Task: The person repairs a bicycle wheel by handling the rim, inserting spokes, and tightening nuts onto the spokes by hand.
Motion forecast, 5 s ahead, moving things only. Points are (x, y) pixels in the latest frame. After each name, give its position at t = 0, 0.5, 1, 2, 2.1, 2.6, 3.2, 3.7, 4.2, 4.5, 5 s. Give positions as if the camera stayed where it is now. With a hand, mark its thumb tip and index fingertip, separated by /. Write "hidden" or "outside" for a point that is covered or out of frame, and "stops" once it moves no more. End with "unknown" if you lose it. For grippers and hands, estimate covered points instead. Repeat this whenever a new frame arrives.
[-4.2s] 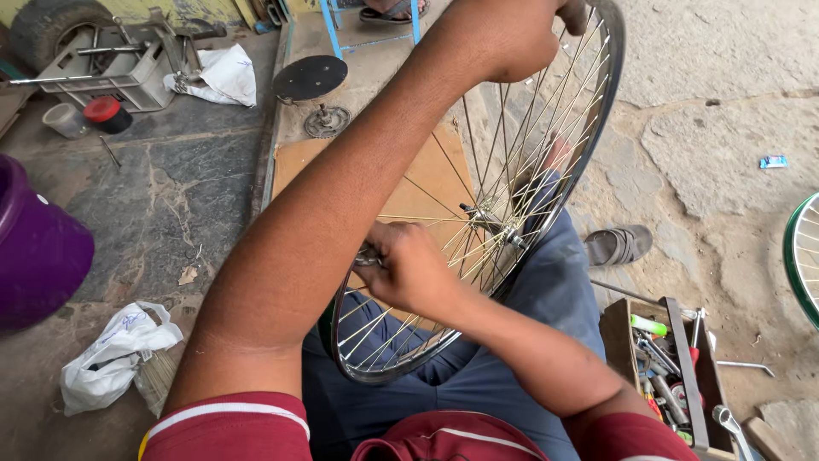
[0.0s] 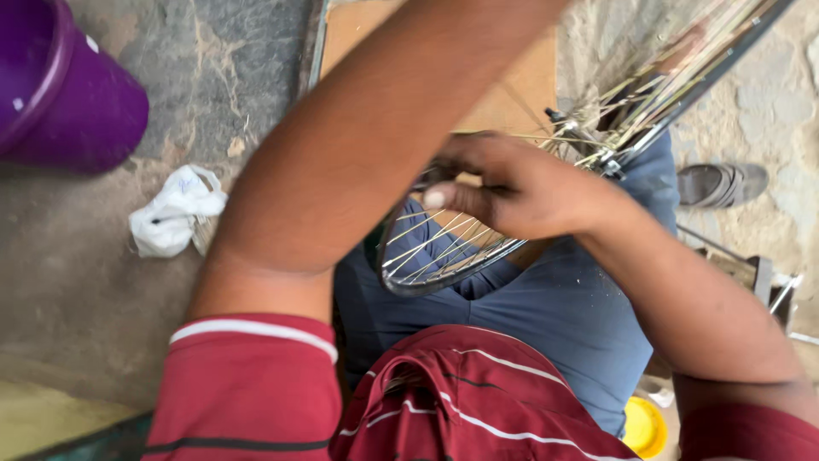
green-rimmed spoked bicycle wheel: (582, 141) (531, 144) (330, 89) (251, 86) (247, 89) (250, 113) (258, 85) (269, 79) (204, 13) (249, 90) (255, 121)
small round metal spoke key: (433, 177) (489, 121) (518, 92) hidden hidden hidden hidden hidden outside (392, 1) (378, 53)
right hand: (430, 205)/(417, 171) (449, 193)/(432, 175) (508, 98)/(505, 101) (384, 2)/(385, 11) outside (373, 18)/(380, 30) outside outside/(420, 4) outside (397, 10)/(393, 29) (367, 43)/(375, 49)

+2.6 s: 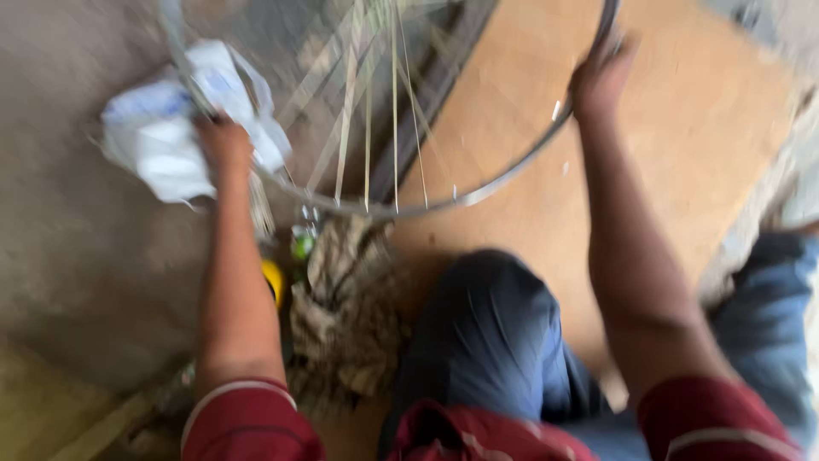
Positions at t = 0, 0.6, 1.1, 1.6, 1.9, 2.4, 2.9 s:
green-rimmed spoked bicycle wheel: (384, 58) (434, 48) (452, 51) outside (410, 38) (381, 67) (405, 39)
small round metal spoke key: hidden hidden hidden (739, 16) (662, 45) (576, 77) hidden
left hand: (218, 110)/(212, 110) (200, 84)/(187, 79) (229, 88)/(225, 86) outside (205, 70)/(218, 90) (216, 126)/(208, 129) (205, 62)/(171, 42)
right hand: (612, 40)/(603, 56) (720, 44)/(705, 46) (710, 73)/(696, 76) outside/(746, 1) (654, 56)/(627, 71) (573, 58)/(574, 68) (638, 4)/(629, 16)

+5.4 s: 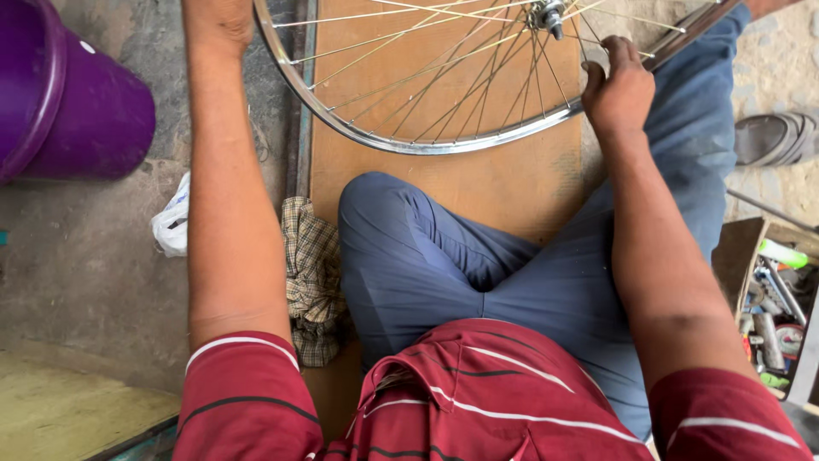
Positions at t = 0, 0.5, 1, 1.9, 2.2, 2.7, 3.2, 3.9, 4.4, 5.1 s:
green-rimmed spoked bicycle wheel: (493, 45) (504, 31) (500, 7) (552, 56) (524, 90) (507, 102) (495, 126) (497, 122) (496, 123) (487, 118)
small round metal spoke key: hidden (569, 77) hidden hidden hidden (513, 286) (491, 279) (456, 179) (471, 182) (468, 183)
right hand: (591, 63)/(604, 47) (542, 87)/(567, 71) (504, 103)/(530, 95) outside (539, 28)/outside (513, 270)/(503, 254) (494, 288)/(480, 268) (471, 167)/(461, 162) (490, 185)/(474, 158) (455, 212)/(477, 155)

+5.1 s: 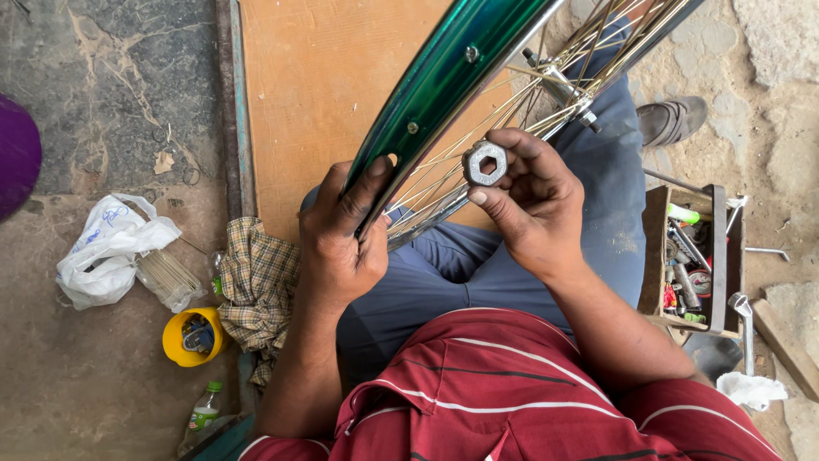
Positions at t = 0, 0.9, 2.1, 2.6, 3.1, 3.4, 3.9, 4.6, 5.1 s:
green-rimmed spoked bicycle wheel: (525, 90) (531, 89) (576, 49) (569, 57) (566, 30) outside outside outside outside
small round metal spoke key: (486, 164) (462, 184) hidden (483, 173) (519, 149) (544, 132) (594, 99) hidden hidden
left hand: (375, 203)/(379, 155) (376, 206)/(380, 164) (421, 205)/(421, 150) (463, 211)/(436, 144) (482, 219)/(418, 139) (504, 230)/(450, 158) (511, 195)/(503, 109) (507, 199)/(516, 127) (530, 214)/(541, 147)
right hand: (474, 195)/(493, 135) (460, 207)/(460, 158) (466, 166)/(429, 134) (456, 171)/(453, 144) (492, 134)/(526, 115) (545, 179)/(500, 139) (571, 122)/(607, 69) (503, 143)/(497, 114) (549, 139)/(525, 117)

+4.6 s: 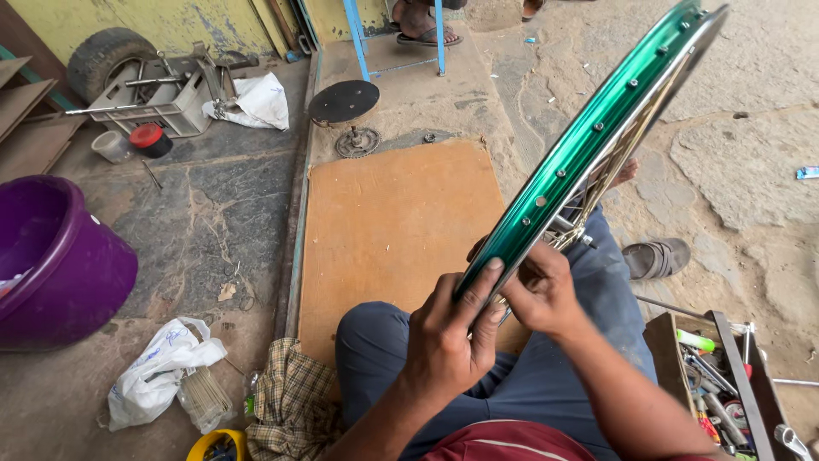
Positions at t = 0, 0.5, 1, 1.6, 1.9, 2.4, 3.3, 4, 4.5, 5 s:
green-rimmed spoked bicycle wheel: (589, 166) (583, 159) (569, 175) (602, 184) (571, 179) (567, 182) (572, 197) (568, 187) (593, 186) (571, 193)
small round metal spoke key: hidden hidden hidden hidden hidden (530, 231) (506, 274) (527, 235) (542, 208) hidden
left hand: (498, 302)/(494, 255) (516, 312)/(511, 266) (490, 302)/(489, 262) (486, 326)/(485, 288) (486, 299)/(481, 260) (474, 298)/(468, 255) (483, 309)/(484, 269) (480, 299)/(479, 257) (483, 294)/(480, 248) (488, 299)/(476, 250)
right hand: (494, 269)/(487, 250) (525, 265)/(507, 252) (481, 274)/(478, 249) (499, 305)/(479, 294) (483, 265)/(482, 247) (531, 230)/(528, 222) (513, 283)/(488, 251) (497, 278)/(484, 264) (548, 218)/(544, 204) (487, 251)/(474, 238)

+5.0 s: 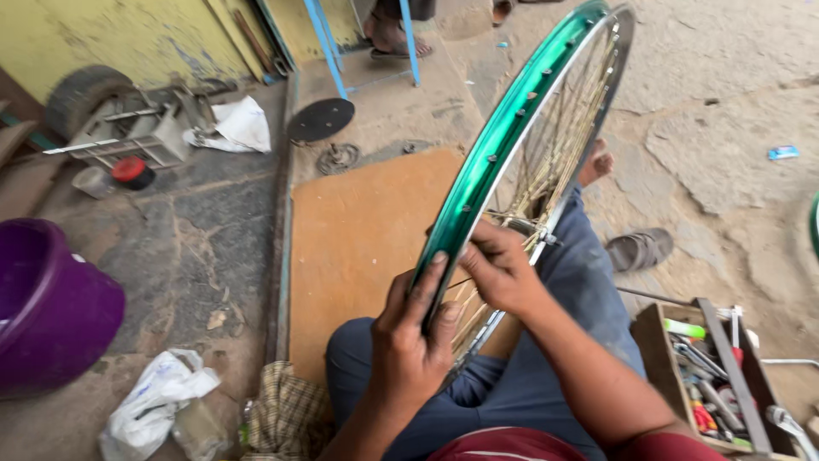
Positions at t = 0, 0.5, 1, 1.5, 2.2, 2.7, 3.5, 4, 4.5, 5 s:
green-rimmed spoked bicycle wheel: (531, 192) (511, 222) (526, 217) (515, 225) (508, 218) (506, 230) (520, 227) (529, 229) (526, 230) (525, 238)
left hand: (456, 303)/(441, 254) (352, 260)/(348, 246) (390, 295)/(387, 286) (373, 280)/(370, 277) (382, 280)/(377, 273) (377, 281)/(374, 276) (385, 285)/(374, 271) (380, 282)/(374, 276) (379, 282)/(372, 272) (513, 41)/(519, 16)
right hand: (457, 255)/(444, 242) (413, 311)/(413, 282) (445, 327)/(444, 310) (435, 311)/(437, 284) (441, 310)/(440, 284) (437, 315)/(437, 288) (433, 338)/(428, 313) (444, 328)/(452, 313) (425, 340)/(429, 310) (434, 300)/(415, 264)

